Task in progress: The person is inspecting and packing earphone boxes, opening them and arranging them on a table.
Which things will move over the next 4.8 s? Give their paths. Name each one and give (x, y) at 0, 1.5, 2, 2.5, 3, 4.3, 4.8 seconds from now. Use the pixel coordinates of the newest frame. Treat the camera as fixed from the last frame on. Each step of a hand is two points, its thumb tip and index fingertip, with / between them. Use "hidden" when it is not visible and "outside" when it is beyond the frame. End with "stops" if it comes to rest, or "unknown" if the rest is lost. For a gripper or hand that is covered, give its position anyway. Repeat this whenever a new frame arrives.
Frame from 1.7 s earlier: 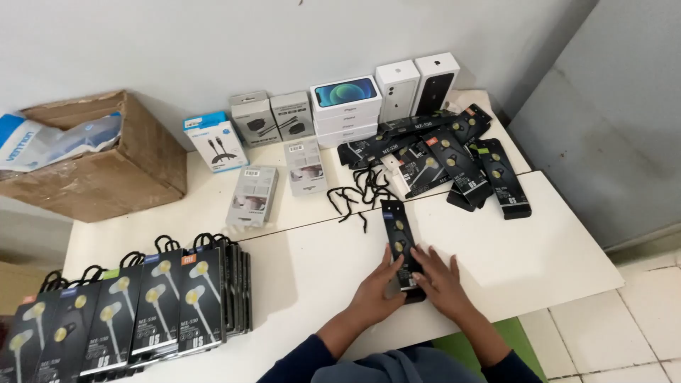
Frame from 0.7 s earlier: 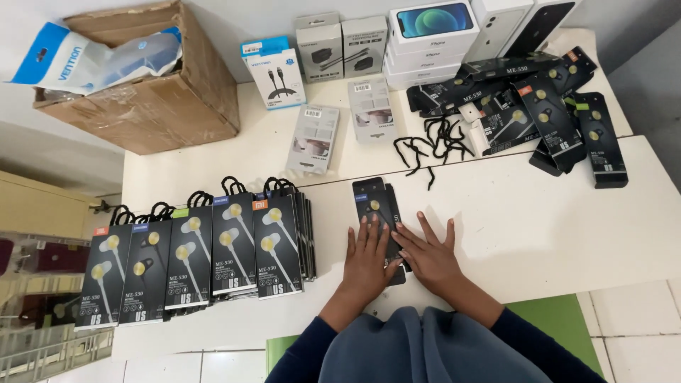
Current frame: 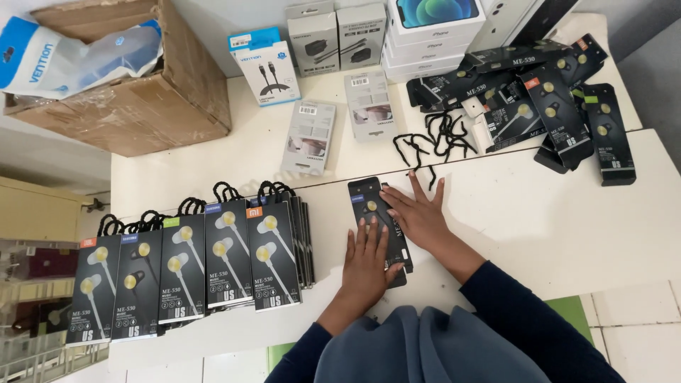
black earphone box with blue label: (380, 231) (394, 243) (397, 240) (395, 240) (397, 241) (420, 247) (415, 248)
left hand: (405, 264)/(385, 229) (421, 279)/(392, 229) (424, 280)/(394, 229) (421, 278)/(393, 228) (427, 283)/(395, 233) (407, 270)/(386, 238) (414, 285)/(402, 242)
right hand: (389, 210)/(381, 193) (399, 259)/(391, 241) (408, 232)/(420, 220) (397, 198)/(419, 187) (408, 192)/(415, 183) (428, 250)/(430, 225) (424, 255)/(423, 235)

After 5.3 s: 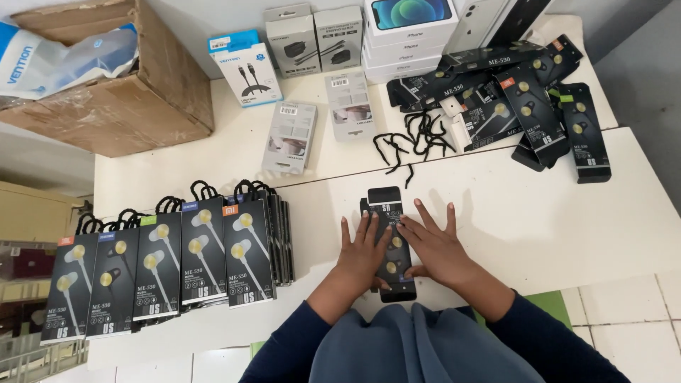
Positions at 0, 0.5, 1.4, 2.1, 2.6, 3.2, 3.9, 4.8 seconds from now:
black earphone box with blue label: (389, 244) (390, 239) (386, 238) (377, 243) (373, 239) (384, 251) (379, 239) (380, 235)
left hand: (386, 288)/(390, 228) (385, 284)/(391, 214) (385, 284)/(386, 214) (382, 267)/(371, 232) (365, 264)/(353, 225) (372, 265)/(358, 226) (370, 250)/(364, 229) (370, 266)/(370, 214)
right hand: (407, 275)/(400, 228) (406, 274)/(395, 214) (402, 270)/(391, 206) (390, 267)/(386, 235) (398, 254)/(399, 228) (407, 257)/(406, 237) (388, 234)/(391, 219) (392, 272)/(382, 213)

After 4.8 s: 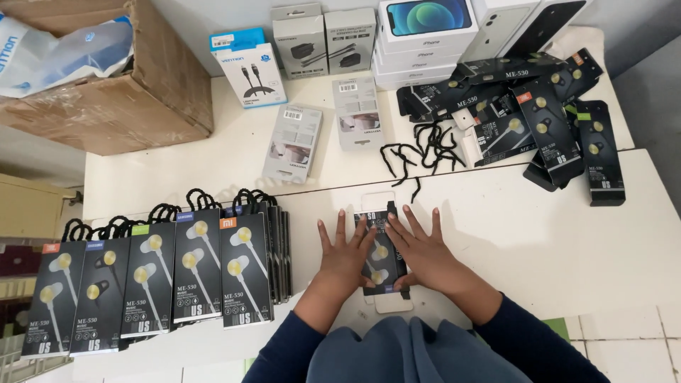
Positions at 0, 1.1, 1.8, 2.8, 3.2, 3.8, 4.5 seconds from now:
left hand: (371, 285)/(374, 229) (369, 289)/(377, 218) (376, 292)/(369, 223) (373, 266)/(361, 228) (373, 267)/(360, 230) (372, 266)/(358, 229) (362, 255)/(356, 228)
right hand: (394, 291)/(386, 228) (392, 293)/(381, 217) (389, 291)/(398, 220) (388, 270)/(396, 229) (387, 268)/(396, 230) (389, 265)/(395, 231) (390, 263)/(394, 232)

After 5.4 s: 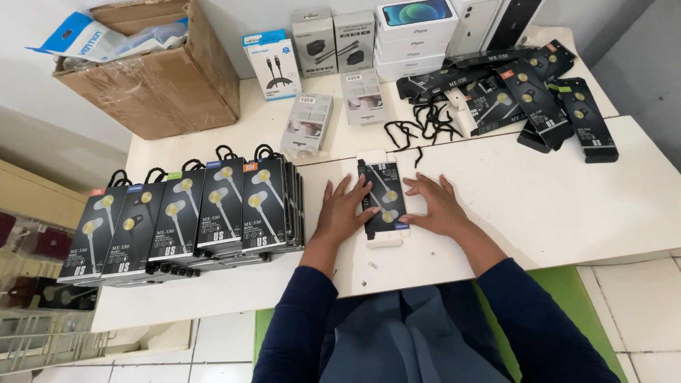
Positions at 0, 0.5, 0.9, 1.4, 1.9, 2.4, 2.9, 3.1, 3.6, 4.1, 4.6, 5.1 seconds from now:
black earphone box with blue label: (383, 198) (383, 196) (382, 195) (383, 194) (385, 197) (384, 188) (382, 189) (380, 188) (393, 180) (402, 146) (377, 140) (378, 147)
left hand: (377, 209)/(370, 184) (381, 224)/(372, 185) (377, 225)/(374, 174) (377, 225)/(378, 163) (384, 226)/(368, 175) (379, 204)/(371, 178) (359, 196)/(371, 181) (350, 197)/(367, 177) (353, 191)/(358, 173) (388, 159)/(384, 139) (359, 149)/(360, 131) (368, 149)/(360, 132)
right hand: (400, 219)/(404, 195) (398, 221)/(395, 184) (396, 222)/(387, 170) (399, 225)/(385, 168) (399, 228)/(387, 168) (398, 189)/(399, 165) (403, 187)/(395, 178) (403, 186)/(396, 178) (421, 175)/(417, 172) (424, 164)/(421, 157) (384, 153)/(396, 126) (390, 150)/(390, 129)

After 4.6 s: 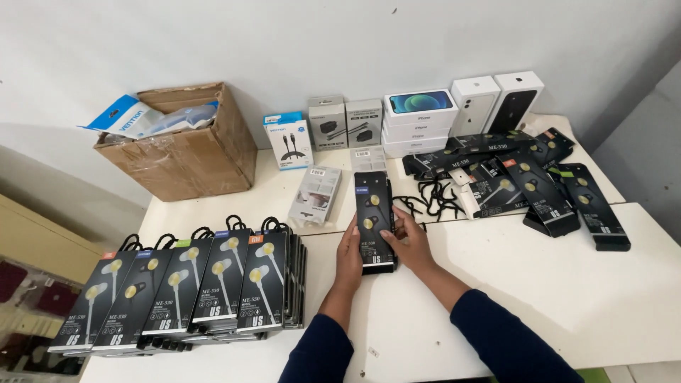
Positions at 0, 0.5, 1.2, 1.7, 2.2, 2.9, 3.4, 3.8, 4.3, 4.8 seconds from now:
black earphone box with blue label: (376, 221) (377, 227) (379, 256) (380, 246) (388, 219) (364, 225) (372, 236) (377, 250) (384, 245) (378, 223)
left hand: (357, 231)/(359, 213) (367, 230)/(360, 213) (357, 226)/(366, 228) (364, 228)/(371, 233) (378, 235)/(383, 243) (364, 228)/(373, 230) (358, 226)/(363, 220) (362, 228)/(370, 226) (369, 230)/(377, 238) (369, 231)/(374, 233)
right hand: (383, 233)/(395, 207) (389, 230)/(389, 210) (380, 233)/(392, 246) (390, 226)/(387, 242) (401, 219)/(390, 225) (378, 239)/(368, 226) (386, 230)/(388, 238) (390, 228)/(394, 240) (397, 221)/(397, 236) (390, 233)/(384, 230)

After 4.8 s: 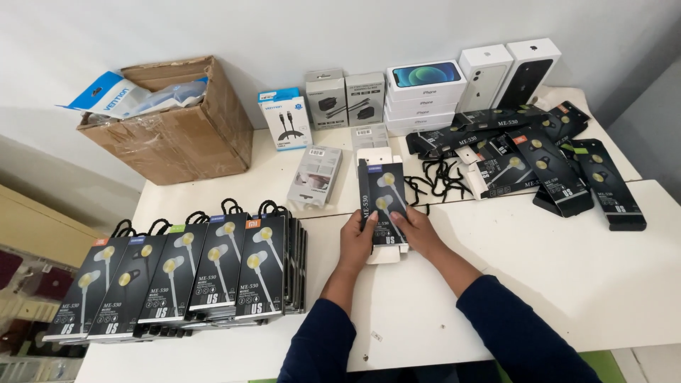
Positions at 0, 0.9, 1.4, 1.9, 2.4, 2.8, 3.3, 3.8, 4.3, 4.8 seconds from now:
black earphone box with blue label: (383, 204) (391, 214) (385, 240) (386, 217) (386, 210) (390, 212) (387, 222) (392, 244) (393, 211) (382, 203)
left hand: (374, 213)/(379, 215) (374, 215)/(382, 218) (368, 213)/(374, 208) (376, 213)/(379, 211) (363, 213)/(366, 194) (377, 215)/(372, 195) (372, 212)/(379, 213) (373, 210)/(383, 213) (383, 218)/(387, 222) (369, 213)/(362, 199)
right hand: (396, 214)/(390, 212) (399, 203)/(398, 213) (392, 214)/(384, 213) (398, 211)/(389, 207) (388, 211)/(388, 199) (399, 206)/(403, 183) (396, 205)/(385, 209) (398, 210)/(390, 210) (405, 203)/(394, 206) (396, 205)/(389, 211)

